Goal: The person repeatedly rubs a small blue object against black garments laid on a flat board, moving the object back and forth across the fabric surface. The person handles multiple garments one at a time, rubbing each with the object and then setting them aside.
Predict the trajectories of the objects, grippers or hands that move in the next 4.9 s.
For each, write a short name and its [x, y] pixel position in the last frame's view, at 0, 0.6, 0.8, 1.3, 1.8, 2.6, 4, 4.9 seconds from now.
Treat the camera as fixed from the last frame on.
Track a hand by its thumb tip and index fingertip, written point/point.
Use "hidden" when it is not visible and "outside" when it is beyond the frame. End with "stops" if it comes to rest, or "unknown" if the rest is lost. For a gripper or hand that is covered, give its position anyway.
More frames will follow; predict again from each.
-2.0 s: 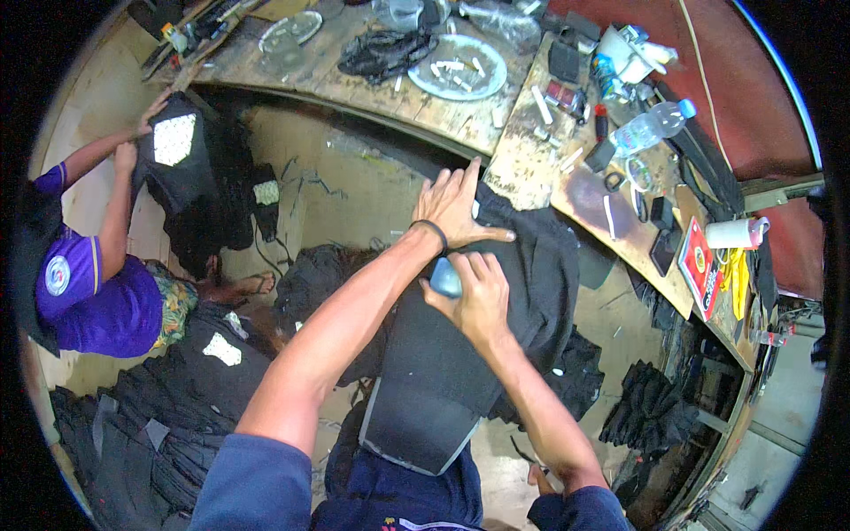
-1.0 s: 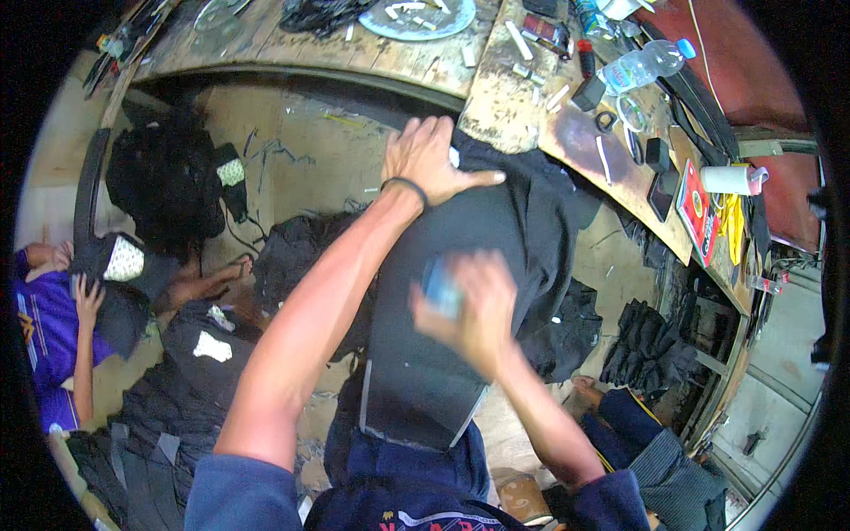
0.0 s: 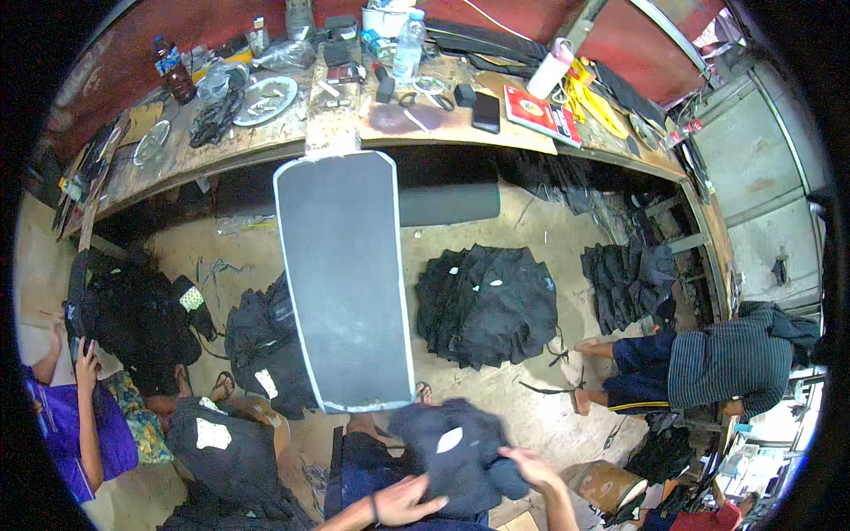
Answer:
small blue rubbing block: [509, 478] [491, 431] [470, 460] [456, 453] [391, 455] [441, 437] [381, 324] [340, 348]
black shorts with white pocket: [452, 458] [498, 292] stops
black shorts with white pocket: [270, 356] [270, 356] [270, 356] [280, 367] [313, 454] [309, 378] [339, 249] [289, 241]
left hand: [440, 499]/[440, 471] [346, 398]/[334, 385] [305, 352]/[299, 337] [290, 365]/[290, 360] [350, 471]/[343, 467] [376, 397]/[346, 347] [362, 264]/[351, 246] [367, 238]/[360, 230]
right hand: [501, 444]/[498, 452] [484, 410]/[509, 396] [459, 440]/[481, 425] [451, 433]/[456, 427] [386, 464]/[375, 439] [414, 401]/[432, 380] [368, 310]/[388, 296] [328, 345]/[334, 320]

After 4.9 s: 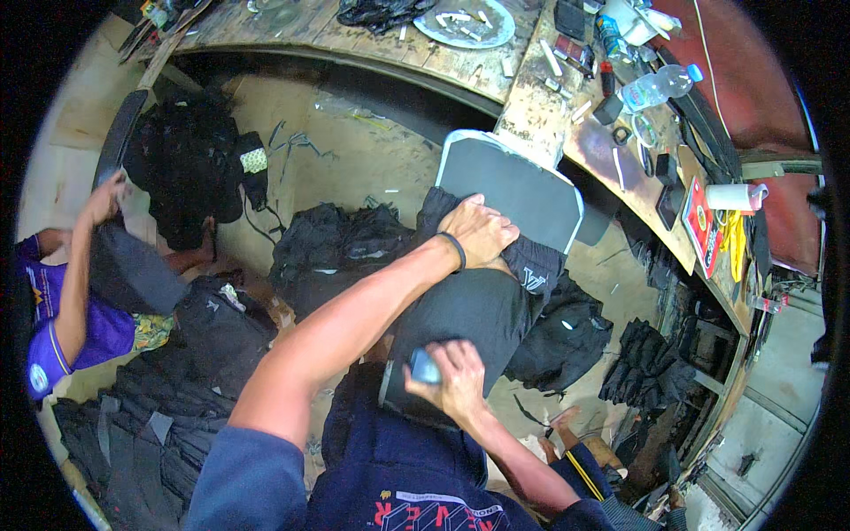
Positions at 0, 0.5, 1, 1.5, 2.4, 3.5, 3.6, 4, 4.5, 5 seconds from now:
small blue rubbing block: [426, 366] [476, 316] [454, 368] [401, 369] [504, 319] [437, 367] [449, 330] [415, 356] [516, 311] [501, 374]
black shorts with white pocket: [471, 305] [465, 294] [471, 299] [442, 383] [499, 270] [487, 283] [484, 278] [489, 277] [479, 279] [465, 323]
left hand: [504, 255]/[500, 239] [506, 270]/[499, 237] [514, 266]/[515, 221] [379, 379]/[377, 369] [519, 252]/[513, 159] [530, 248]/[543, 173] [530, 252]/[554, 187] [532, 254]/[543, 177] [536, 249]/[540, 174] [410, 343]/[399, 320]
right hand: [413, 353]/[434, 335] [447, 339]/[473, 327] [432, 360]/[461, 337] [373, 367]/[423, 331] [494, 313]/[529, 289] [432, 339]/[445, 333] [430, 332]/[444, 326] [411, 341]/[426, 334] [500, 308]/[526, 292] [492, 355]/[520, 356]

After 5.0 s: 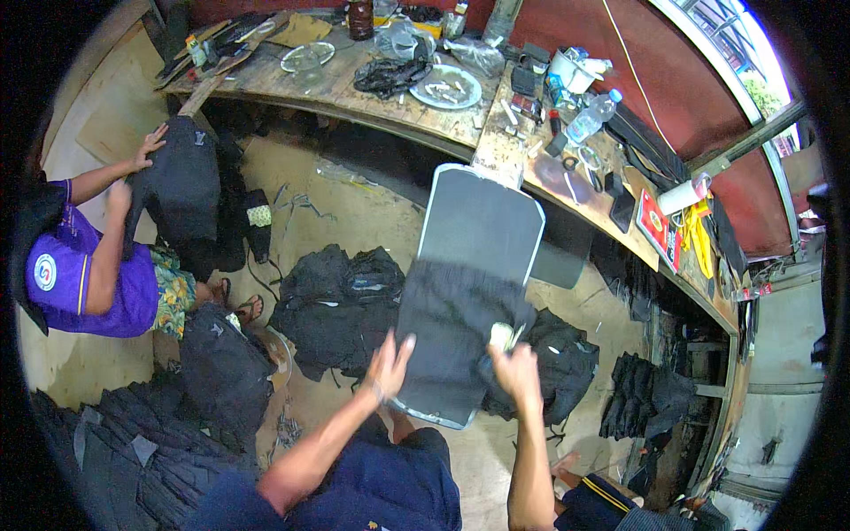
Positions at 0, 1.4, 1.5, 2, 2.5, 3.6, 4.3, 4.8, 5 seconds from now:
small blue rubbing block: [495, 370] [400, 352] [396, 358] [427, 351] [437, 331] [495, 328] [525, 251] [522, 246] [533, 253]
black shorts with white pocket: [458, 325] [432, 287] [433, 289] [430, 290] [432, 286] [437, 347] [452, 304] stops
left hand: [410, 343]/[398, 332] [503, 314]/[530, 260] [503, 313]/[530, 259] [504, 304]/[526, 250] [500, 304]/[523, 246] [447, 325]/[396, 289] [481, 300]/[449, 295] [468, 270]/[442, 247] [472, 280]/[461, 233]
right hand: [485, 348]/[511, 356] [396, 352]/[413, 314] [396, 356]/[412, 317] [419, 368]/[436, 332] [419, 363]/[440, 327] [466, 319]/[514, 299] [513, 246]/[541, 244] [509, 242]/[536, 240] [504, 265]/[532, 251]

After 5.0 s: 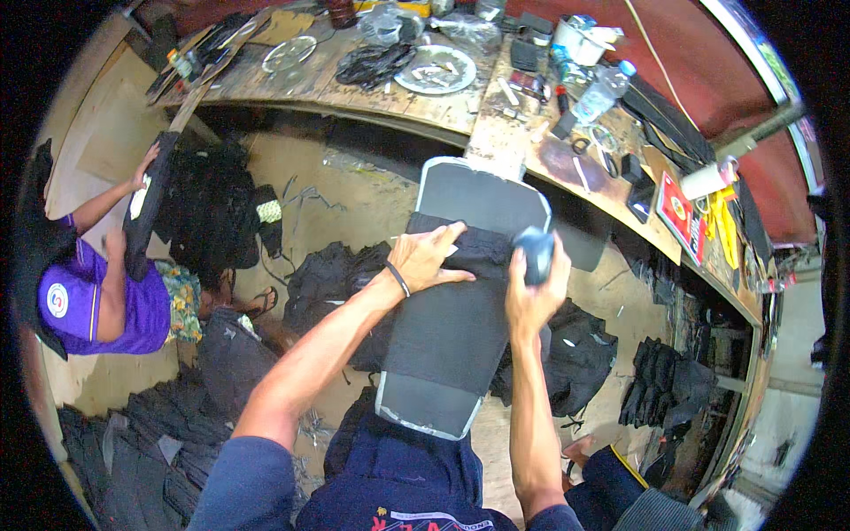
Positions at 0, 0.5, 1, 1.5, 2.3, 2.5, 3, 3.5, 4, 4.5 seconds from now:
small blue rubbing block: [534, 256] [421, 347] [445, 360] [431, 338] [507, 510] [564, 440] [470, 482] [472, 472] [455, 464] [435, 474]
black shorts with white pocket: [452, 305] [464, 304] [467, 306] [469, 303] [492, 474] [561, 403] [563, 359] stops
black shorts with white pocket: [329, 299] [329, 299] [329, 299] [329, 299] [329, 299] [329, 299] [329, 299] [348, 319] [354, 422] [374, 452]
left hand: [470, 283]/[457, 232] [477, 279]/[457, 188] [479, 273]/[459, 186] [485, 271]/[466, 190] [467, 491]/[459, 467] [500, 415]/[492, 389] [364, 304]/[369, 286] [355, 308]/[358, 301] [366, 449]/[375, 439] [401, 480]/[405, 472]
right hand: [501, 271]/[534, 254] [412, 345]/[428, 322] [431, 353]/[448, 332] [416, 340]/[439, 330] [525, 486]/[523, 479] [577, 428]/[596, 431] [471, 467]/[498, 458] [475, 457]/[495, 450] [446, 464]/[456, 441] [430, 482]/[428, 443]

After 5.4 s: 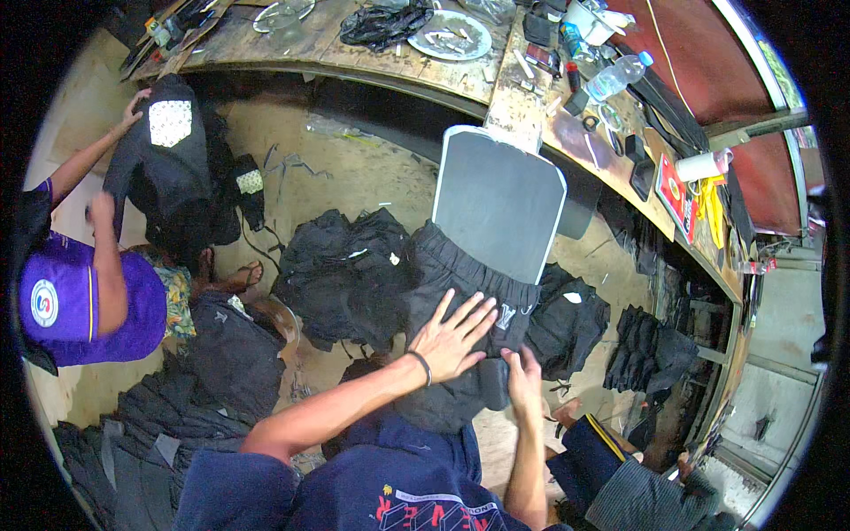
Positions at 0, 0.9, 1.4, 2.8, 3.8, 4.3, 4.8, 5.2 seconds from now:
small blue rubbing block: [494, 382] [491, 328] [451, 310] [503, 296] [548, 232] [504, 272] [508, 272] [474, 289]
black shorts with white pocket: [462, 325] [548, 296] [501, 237] [468, 253] [487, 255] [521, 212] [498, 218] [486, 226]
left hand: [488, 348]/[498, 305] [502, 241]/[507, 224] [515, 248]/[504, 207] [516, 235]/[514, 164] [500, 260]/[428, 197] [522, 208]/[503, 136] [526, 205]/[513, 136] [533, 206]/[532, 146]
right hand: [511, 345]/[514, 334] [503, 302]/[523, 295] [430, 308]/[456, 286] [476, 306]/[494, 285] [523, 231]/[557, 227] [493, 265]/[518, 240] [484, 289]/[503, 275] [463, 300]/[480, 286]

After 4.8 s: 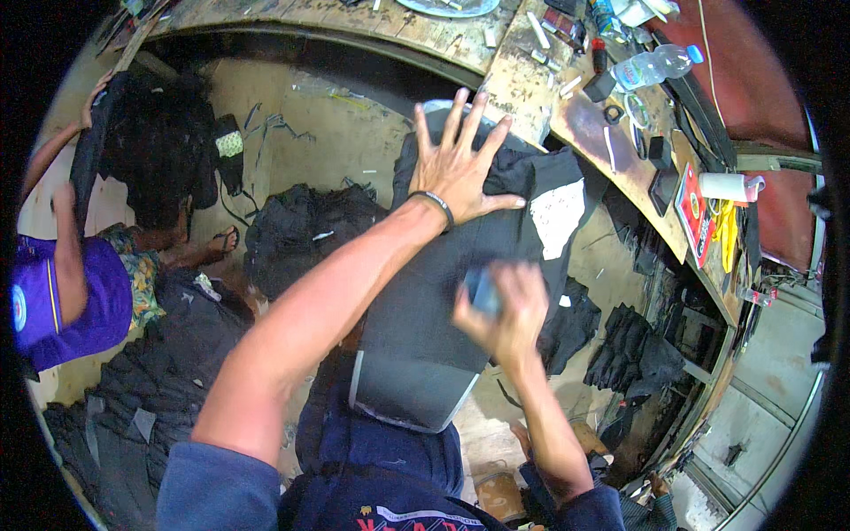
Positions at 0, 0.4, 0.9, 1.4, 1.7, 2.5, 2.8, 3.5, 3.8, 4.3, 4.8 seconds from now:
small blue rubbing block: [483, 292] [440, 306] [409, 324] [437, 286] [539, 276] [444, 430] [516, 315] [376, 347] [390, 358] [391, 379] [450, 336]
black shorts with white pocket: [465, 252] [464, 258] [465, 257] [473, 241] [471, 256] [399, 346] [427, 257] [429, 261] [422, 260] [423, 263] [429, 255]
left hand: [519, 207]/[513, 119] [527, 209]/[537, 134] [535, 227]/[563, 183] [537, 193]/[540, 146] [506, 167]/[491, 130] [362, 369]/[361, 335] [473, 302]/[506, 228] [496, 295]/[550, 226] [497, 287]/[548, 223] [490, 310]/[552, 265] [488, 305]/[537, 237]
right hand: [451, 309]/[477, 297] [426, 315]/[448, 304] [387, 328]/[407, 310] [431, 282]/[453, 267] [542, 244]/[547, 258] [445, 406]/[475, 389] [530, 302]/[516, 303] [363, 335]/[393, 309] [377, 349]/[404, 329] [378, 379]/[402, 359] [409, 359]/[434, 344]

